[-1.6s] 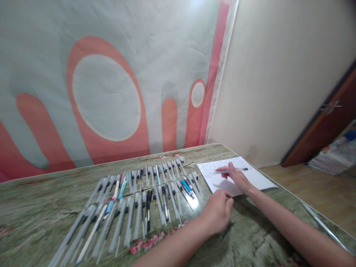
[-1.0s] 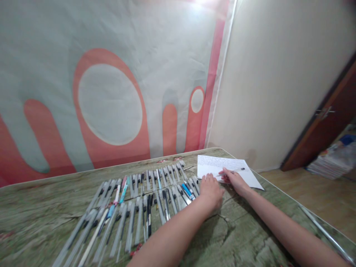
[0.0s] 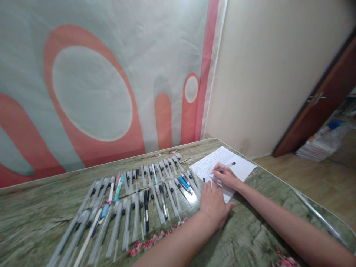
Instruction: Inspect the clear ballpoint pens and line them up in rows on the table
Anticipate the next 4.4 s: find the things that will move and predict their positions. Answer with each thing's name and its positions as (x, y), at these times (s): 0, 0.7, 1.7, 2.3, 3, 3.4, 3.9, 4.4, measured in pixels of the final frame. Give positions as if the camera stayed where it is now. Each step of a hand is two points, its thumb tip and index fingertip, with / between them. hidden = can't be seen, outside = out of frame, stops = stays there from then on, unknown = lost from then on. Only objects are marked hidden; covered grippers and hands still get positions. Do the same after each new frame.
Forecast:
white handwritten sheet of paper: (224, 170) (229, 173) (236, 175) stops
left hand: (235, 202)/(221, 186) (215, 185)/(206, 175) (230, 203)/(218, 187) stops

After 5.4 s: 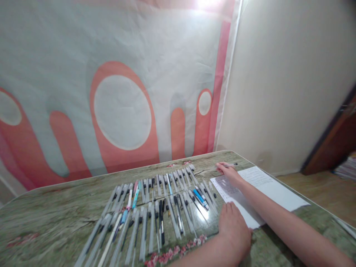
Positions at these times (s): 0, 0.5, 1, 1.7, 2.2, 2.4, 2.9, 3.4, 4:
clear ballpoint pen with black end: (227, 166) (226, 168) (226, 168) (226, 168) (225, 168) (226, 168) (225, 170) (210, 185) (209, 187)
left hand: (253, 230)/(238, 206) (201, 175)/(202, 174) (193, 165)/(193, 163) (194, 166)/(193, 165) (194, 166)/(193, 166) (194, 167)/(193, 165) (196, 157)/(197, 159) (191, 171)/(191, 171) (190, 172)/(191, 172)
right hand: (219, 166)/(218, 167) (219, 166)/(215, 168) (219, 166)/(215, 168) (219, 166)/(215, 168) (219, 166)/(215, 168) (219, 166)/(215, 168) (218, 167)/(215, 167) (209, 186)/(203, 178) (209, 188)/(202, 182)

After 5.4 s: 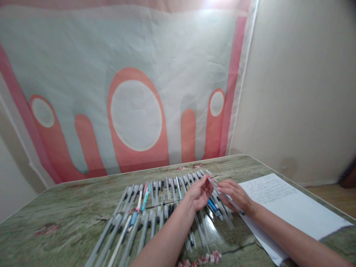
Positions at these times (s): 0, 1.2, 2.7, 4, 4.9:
clear ballpoint pen with black end: (225, 196) (226, 196) (220, 179) stops
left hand: (205, 177)/(208, 177) (208, 178)/(210, 178) (207, 184)/(206, 181) (209, 184)/(208, 180) (218, 186)/(212, 173)
right hand: (223, 196)/(218, 191) (224, 195)/(219, 191) (232, 177)/(229, 178) (226, 185)/(223, 183) (229, 181)/(227, 180)

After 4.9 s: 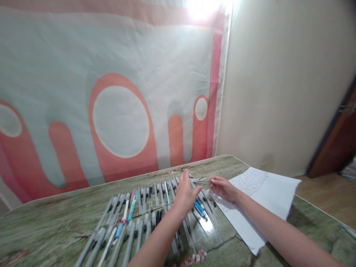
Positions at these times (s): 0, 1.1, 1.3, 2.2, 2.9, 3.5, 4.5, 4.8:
white handwritten sheet of paper: (257, 202) (251, 203) (250, 203) (262, 212) (295, 243) (294, 248) stops
clear ballpoint pen with black end: (204, 183) (226, 164) (233, 168) (235, 167) stops
clear ballpoint pen: (210, 203) (210, 203) (210, 203) (210, 203) (210, 203) (203, 192) (195, 191) (194, 191)
right hand: (213, 182)/(211, 182) (230, 169)/(229, 168) (237, 169)/(236, 168) (244, 169)/(245, 167) (214, 189)/(212, 188) (212, 199)/(209, 192) (213, 196)/(213, 196) (212, 198)/(213, 198)

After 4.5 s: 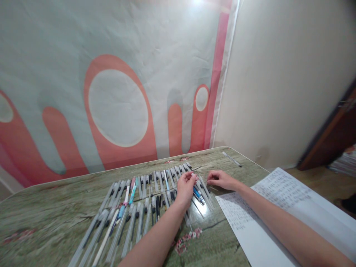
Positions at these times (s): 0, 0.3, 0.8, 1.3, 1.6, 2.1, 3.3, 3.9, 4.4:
clear ballpoint pen: (192, 177) (192, 177) (191, 177) (192, 178) (192, 177) (201, 179) (191, 177) (185, 175) (187, 176)
left hand: (196, 176)/(194, 173) (194, 175)/(191, 173) (193, 175)/(191, 173) (194, 176)/(193, 174) (193, 177)/(194, 174) (202, 180)/(204, 182) (187, 173)/(189, 174) (181, 173)/(183, 173) (181, 172)/(183, 173)
right hand: (209, 183)/(209, 183) (208, 185)/(209, 185) (202, 183)/(207, 184) (205, 182)/(207, 184) (205, 181)/(208, 184) (202, 174)/(203, 178) (207, 190)/(209, 192) (206, 186)/(206, 188) (207, 189)/(207, 191)

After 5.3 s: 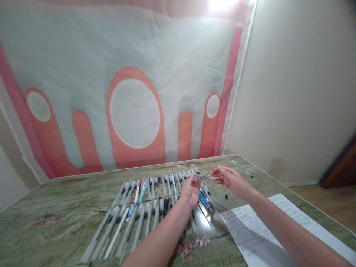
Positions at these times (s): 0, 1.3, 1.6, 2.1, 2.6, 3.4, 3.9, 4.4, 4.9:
right hand: (220, 168)/(214, 173) (213, 198)/(213, 194) (213, 189)/(212, 187) (212, 184)/(207, 180) (211, 185)/(209, 181) (211, 185)/(210, 182) (211, 185)/(209, 182) (212, 179)/(209, 177) (210, 182)/(209, 180)

